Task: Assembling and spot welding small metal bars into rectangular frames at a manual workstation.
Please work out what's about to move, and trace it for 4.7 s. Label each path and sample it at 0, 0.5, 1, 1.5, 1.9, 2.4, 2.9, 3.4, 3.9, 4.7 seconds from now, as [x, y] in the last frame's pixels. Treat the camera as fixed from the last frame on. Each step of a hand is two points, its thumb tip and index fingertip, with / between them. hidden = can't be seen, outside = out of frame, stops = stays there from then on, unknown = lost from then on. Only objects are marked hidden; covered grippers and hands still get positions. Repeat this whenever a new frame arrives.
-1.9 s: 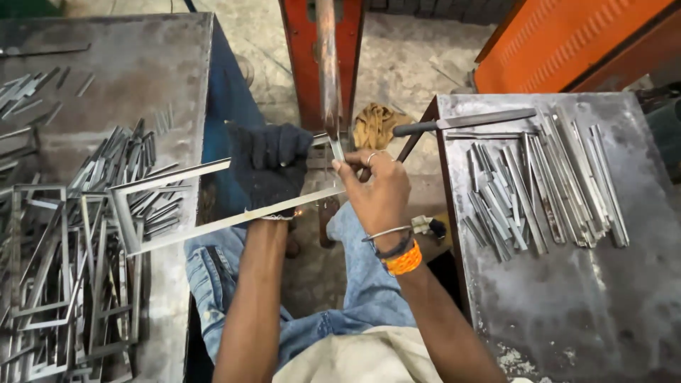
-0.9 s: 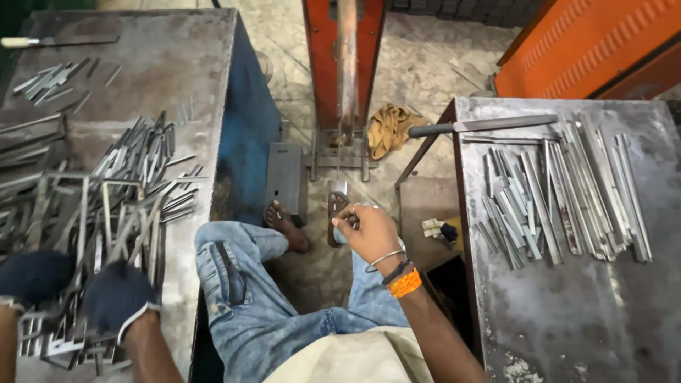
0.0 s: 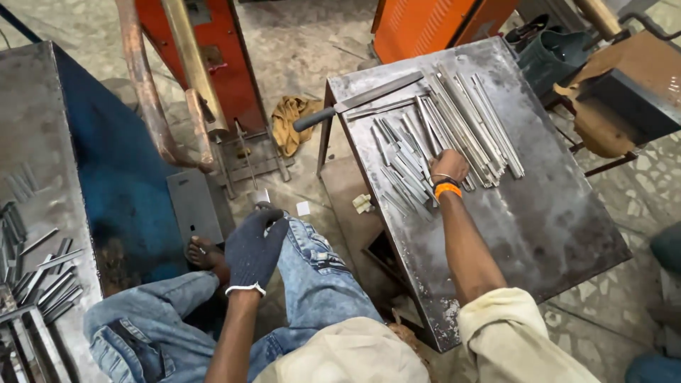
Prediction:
long metal bar: hidden hidden hidden [362, 201] [308, 196] [208, 238] [105, 259] [60, 242] [62, 235] hidden
short metal bar: hidden hidden hidden hidden hidden [347, 174] [236, 206] [203, 190] [202, 193] hidden
left hand: [284, 221]/[278, 213] [302, 216]/[299, 210] [317, 221]/[312, 215] [341, 189]/[340, 180] [310, 195]/[315, 192] [247, 208]/[243, 202] [178, 219]/[173, 212] [147, 199]/[139, 194] [140, 200]/[138, 191] [270, 237]/[271, 229]
right hand: [432, 160]/[439, 159] [436, 164]/[442, 164] [439, 166]/[444, 165] [374, 205]/[375, 202] [388, 154]/[393, 153] [347, 186]/[358, 171] [238, 226]/[229, 181] [208, 212]/[197, 167] [205, 212]/[194, 166] [285, 247]/[267, 201]

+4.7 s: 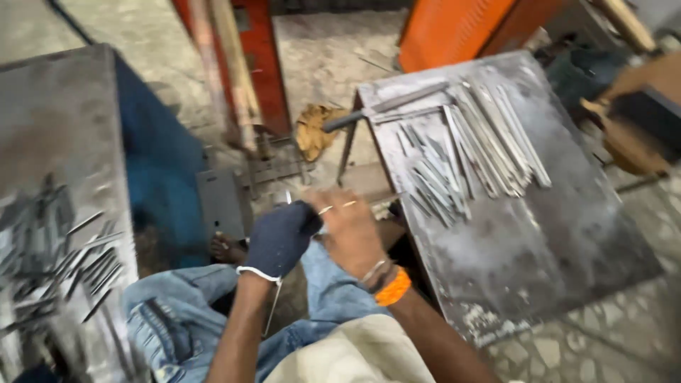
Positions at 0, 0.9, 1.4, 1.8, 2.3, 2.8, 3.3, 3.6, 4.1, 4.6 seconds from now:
long metal bar: hidden hidden hidden [358, 198] [349, 158] [354, 154] [356, 148] [354, 144] [325, 201] [267, 232]
short metal bar: hidden hidden hidden hidden [445, 176] [447, 171] [448, 163] [448, 160] [329, 121] [349, 188]
short metal bar: hidden hidden hidden [261, 195] [253, 173] [257, 170] [256, 168] [256, 167] [264, 286] [179, 236]
left hand: [311, 222]/[312, 215] [335, 222]/[331, 214] [346, 198]/[339, 185] [267, 199]/[280, 198] [255, 178]/[245, 158] [258, 169]/[260, 165] [262, 168]/[261, 162] [263, 171]/[237, 148] [334, 246]/[340, 229] [272, 217]/[281, 211]
right hand: [327, 231]/[314, 186] [420, 153]/[429, 155] [375, 193]/[379, 191] [338, 200]/[348, 177] [308, 163]/[316, 151] [307, 162]/[317, 152] [307, 159]/[316, 147] [306, 159]/[315, 145] [324, 177]/[315, 183] [386, 236]/[390, 236]

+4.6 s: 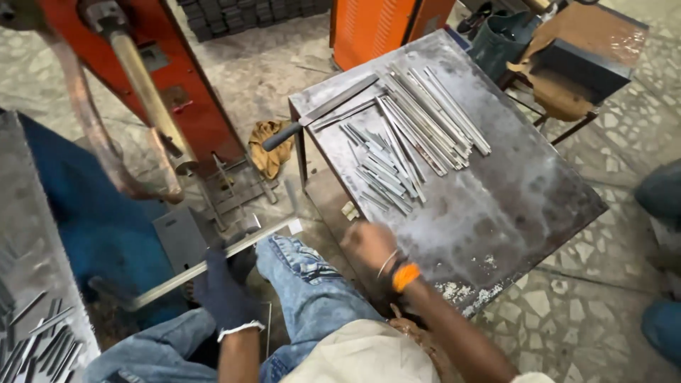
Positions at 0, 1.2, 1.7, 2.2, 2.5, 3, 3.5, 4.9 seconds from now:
long metal bar: [213, 264] [147, 297] [177, 326] [179, 323] [179, 323] [183, 307] [290, 176] [288, 206]
short metal bar: [291, 199] [259, 344] outside outside outside [276, 374] [338, 102] [356, 145]
short metal bar: [112, 293] [78, 196] [128, 213] [135, 212] [136, 212] [132, 203] [197, 215] [188, 222]
long metal bar: hidden [287, 218] [244, 275] [239, 280] [239, 282] [237, 268] [255, 133] [268, 156]
left hand: [215, 247]/[225, 238] [139, 276]/[92, 253] [166, 303]/[132, 274] [168, 297]/[141, 268] [167, 297]/[142, 267] [176, 286]/[157, 261] [237, 241]/[207, 236] [187, 217]/[163, 193]
right hand: [344, 236]/[349, 235] [276, 199]/[271, 164] [220, 260]/[209, 222] [212, 262]/[202, 223] [216, 262]/[204, 222] [216, 250]/[202, 212] [230, 174]/[215, 158] [229, 185]/[213, 175]

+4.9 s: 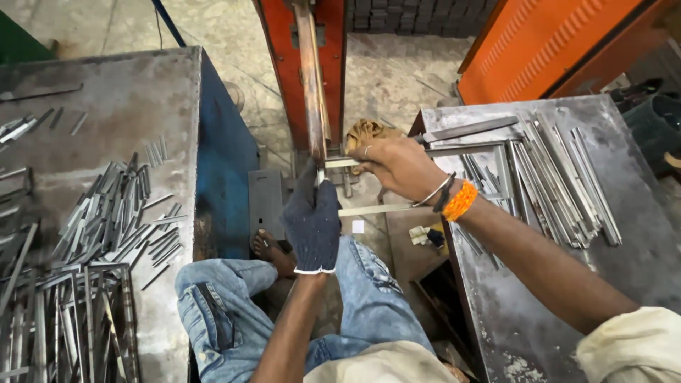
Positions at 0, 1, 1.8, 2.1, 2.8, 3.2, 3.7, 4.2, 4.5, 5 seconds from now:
long metal bar: [410, 205] [273, 272] [235, 245] [236, 239] [231, 232] [237, 241] [219, 235] hidden hidden hidden
long metal bar: [410, 154] [262, 220] [223, 194] [224, 189] [218, 182] [217, 192] [185, 212] hidden hidden hidden
left hand: [325, 182]/[313, 155] [318, 205]/[328, 200] [213, 167]/[244, 204] [211, 159]/[242, 198] [207, 153]/[238, 190] [206, 161]/[239, 197] [182, 236]/[162, 245] [144, 293]/[133, 288] [263, 228]/[256, 220] [358, 228]/[355, 219]
right hand: [363, 167]/[352, 154] [348, 209]/[355, 175] [321, 186]/[329, 170] [319, 178]/[325, 163] [316, 170]/[321, 153] [316, 175]/[335, 142] [338, 262]/[348, 249] [375, 252]/[385, 245] [462, 214]/[466, 214] [516, 208]/[520, 209]

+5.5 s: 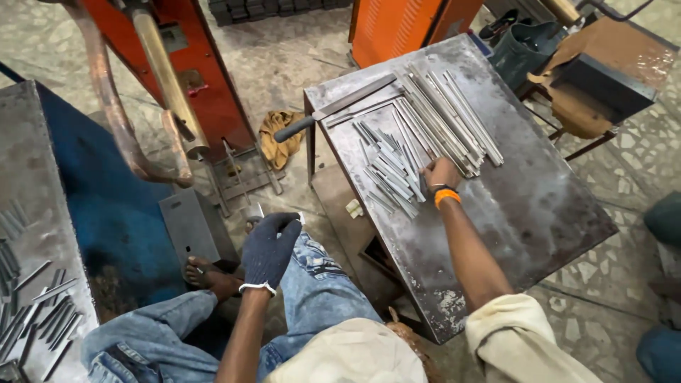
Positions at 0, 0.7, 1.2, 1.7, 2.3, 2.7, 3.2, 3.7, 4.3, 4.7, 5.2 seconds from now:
long metal bar: hidden hidden [366, 151] [304, 166] [292, 234] [336, 218] [281, 196] [275, 176] [271, 170] [273, 179] [231, 208]
short metal bar: hidden hidden hidden hidden hidden hidden [133, 229] [172, 208] [168, 204] [172, 213] [130, 250]
left hand: [296, 224]/[294, 217] [312, 223]/[310, 216] [339, 207]/[336, 194] [327, 214]/[335, 208] [255, 209]/[267, 207] [198, 235]/[203, 238] [136, 237]/[134, 219] [174, 214]/[162, 194] [169, 205]/[165, 191] [172, 213]/[162, 194] [134, 253]/[81, 232]
right hand: [418, 169]/[428, 168] [440, 167]/[445, 160] [385, 193]/[389, 192] [336, 219]/[334, 212] [312, 258]/[314, 242] [338, 228]/[336, 221] [250, 204]/[246, 184] [238, 190]/[222, 175] [230, 186]/[216, 174] [229, 191]/[220, 180] [247, 208]/[246, 199]

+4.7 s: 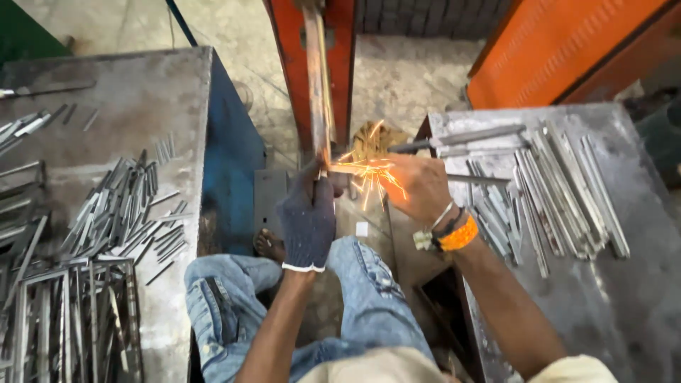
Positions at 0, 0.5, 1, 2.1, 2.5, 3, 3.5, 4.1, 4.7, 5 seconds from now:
long metal bar: [417, 174] [372, 189] [326, 217] [307, 215] [273, 214] [235, 209] [224, 184] [234, 186] [346, 240] [351, 256]
short metal bar: [323, 178] [284, 198] [237, 231] [222, 242] [188, 265] [144, 266] [134, 238] [146, 235] [303, 297] [357, 318]
short metal bar: hidden hidden hidden hidden [398, 217] [342, 194] [334, 173] [338, 177] [407, 215] hidden
left hand: [324, 178]/[320, 160] [288, 202]/[252, 172] [324, 217]/[326, 208] [342, 211]/[346, 204] [305, 204]/[311, 198] [268, 194]/[272, 186] [260, 169]/[266, 163] [266, 175]/[272, 168] [367, 227]/[363, 216] [369, 225]/[369, 217]
right hand: [373, 174]/[370, 162] [384, 194]/[383, 185] [390, 227]/[384, 221] [469, 178]/[473, 181] [396, 230]/[405, 200] [339, 208]/[339, 176] [332, 184]/[332, 155] [338, 192]/[354, 146] [419, 219]/[423, 196] [492, 212]/[494, 211]

